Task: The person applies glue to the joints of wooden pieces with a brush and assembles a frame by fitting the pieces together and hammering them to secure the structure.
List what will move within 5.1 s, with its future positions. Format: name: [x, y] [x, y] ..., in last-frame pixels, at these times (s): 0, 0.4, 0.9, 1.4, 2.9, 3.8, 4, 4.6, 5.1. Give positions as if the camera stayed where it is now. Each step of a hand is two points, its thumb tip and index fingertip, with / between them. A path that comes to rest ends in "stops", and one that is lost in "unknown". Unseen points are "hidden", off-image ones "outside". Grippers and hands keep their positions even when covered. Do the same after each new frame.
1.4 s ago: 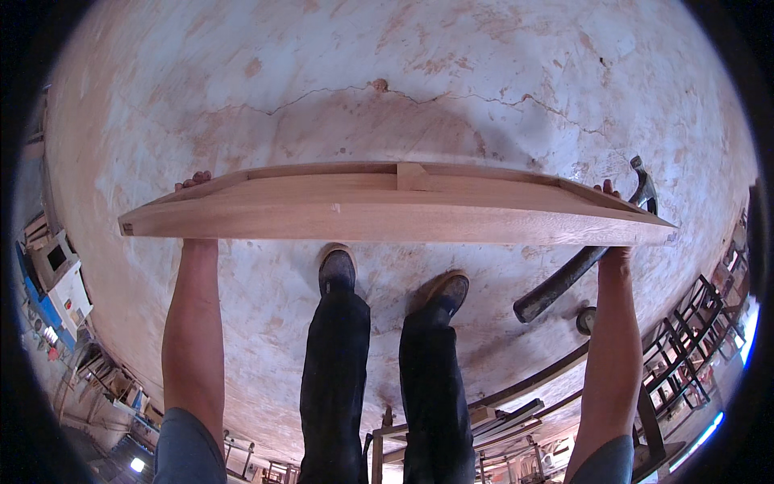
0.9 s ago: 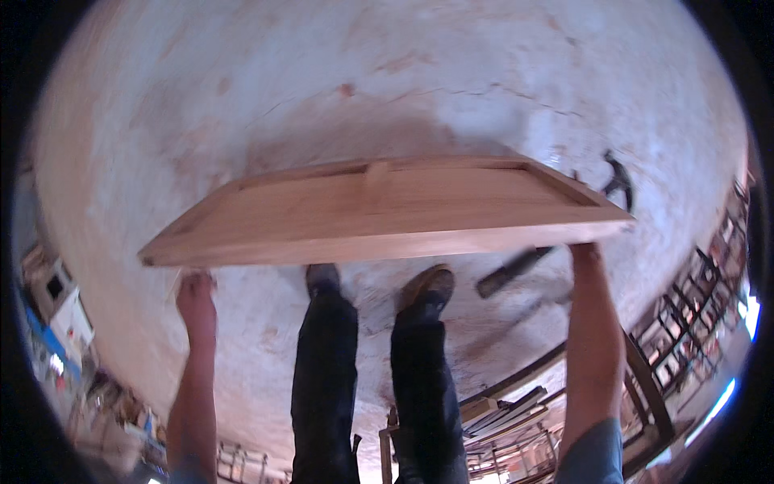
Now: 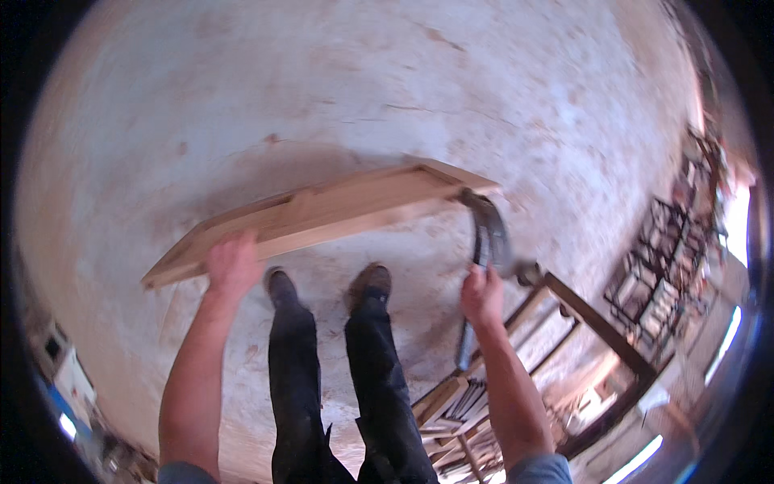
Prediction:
wooden framed panel: [317, 215] [237, 234] [217, 230] [223, 230] [366, 246] hidden hidden outside outside
black-handled claw hammer: [480, 260] [325, 289] [201, 254] [207, 258] outside [517, 478] stops
left hand: [258, 257]/[254, 239] [282, 237]/[268, 210] [295, 225]/[281, 204] [298, 221]/[284, 204] [237, 344]/[231, 299] unknown
right hand: [474, 272]/[471, 281] [303, 309]/[315, 284] [181, 284]/[204, 259] [183, 291]/[206, 262] [525, 483]/outside [530, 481]/[513, 449] outside/[490, 465] outside outside

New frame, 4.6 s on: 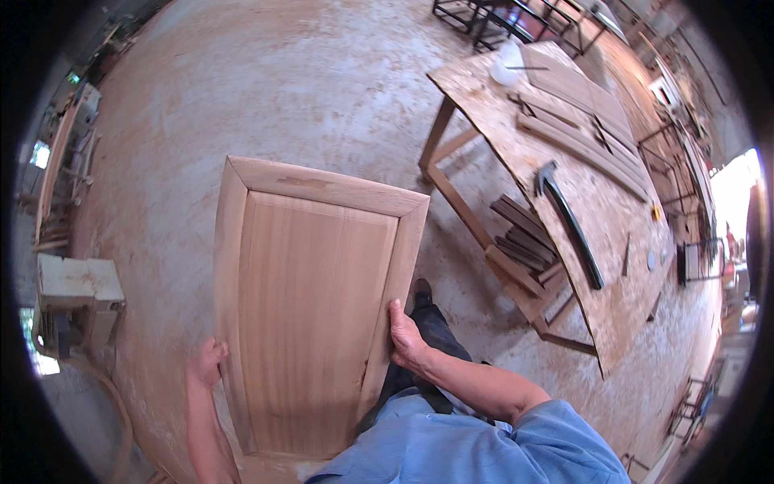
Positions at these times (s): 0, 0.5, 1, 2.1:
wooden framed panel: [314, 309] [411, 306] [626, 332] [632, 349]
left hand: [225, 353]/[228, 343] [306, 385]/[303, 347] [599, 367]/[613, 333] [600, 320]/[623, 310]
right hand: [393, 298]/[372, 309] [487, 324]/[454, 322] [611, 343]/[591, 330] [632, 406]/[622, 404]

